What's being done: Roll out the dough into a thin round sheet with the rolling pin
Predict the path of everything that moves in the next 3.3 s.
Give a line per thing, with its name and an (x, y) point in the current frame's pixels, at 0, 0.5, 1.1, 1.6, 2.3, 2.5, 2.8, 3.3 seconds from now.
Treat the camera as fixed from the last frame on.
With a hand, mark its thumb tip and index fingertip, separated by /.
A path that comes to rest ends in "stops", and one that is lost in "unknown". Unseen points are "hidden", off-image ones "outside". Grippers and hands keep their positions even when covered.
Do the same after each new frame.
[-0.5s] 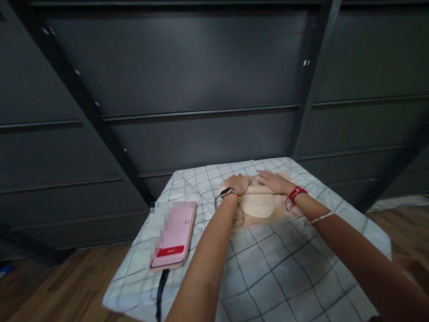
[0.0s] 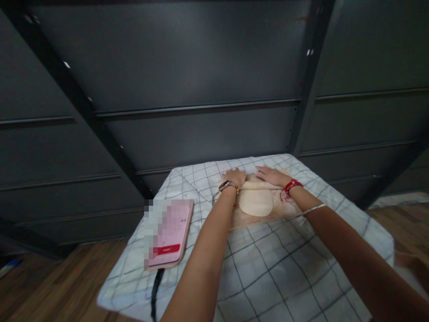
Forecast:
left hand: (242, 172)/(240, 175) (246, 185)/(242, 184) (246, 183)/(241, 186) (242, 171)/(239, 173) unknown
right hand: (255, 174)/(255, 169) (260, 188)/(257, 184) (259, 187)/(257, 184) (255, 169)/(255, 169) (260, 184)/(258, 185) (261, 190)/(260, 189) (259, 183)/(256, 182) (257, 170)/(257, 171)

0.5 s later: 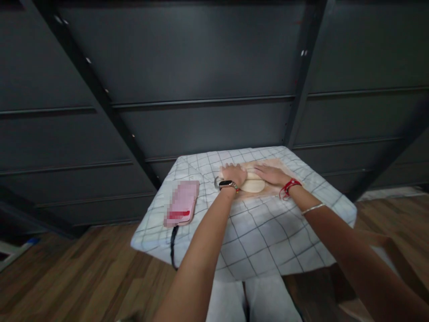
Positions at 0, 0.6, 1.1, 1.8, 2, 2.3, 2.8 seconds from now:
left hand: (242, 169)/(239, 169) (243, 168)/(239, 171) (239, 159)/(237, 161) unknown
right hand: (254, 172)/(252, 169) (254, 171)/(253, 169) (251, 158)/(251, 158) (254, 168)/(253, 171) (255, 173)/(254, 174) (253, 167)/(252, 168) (253, 159)/(253, 160)

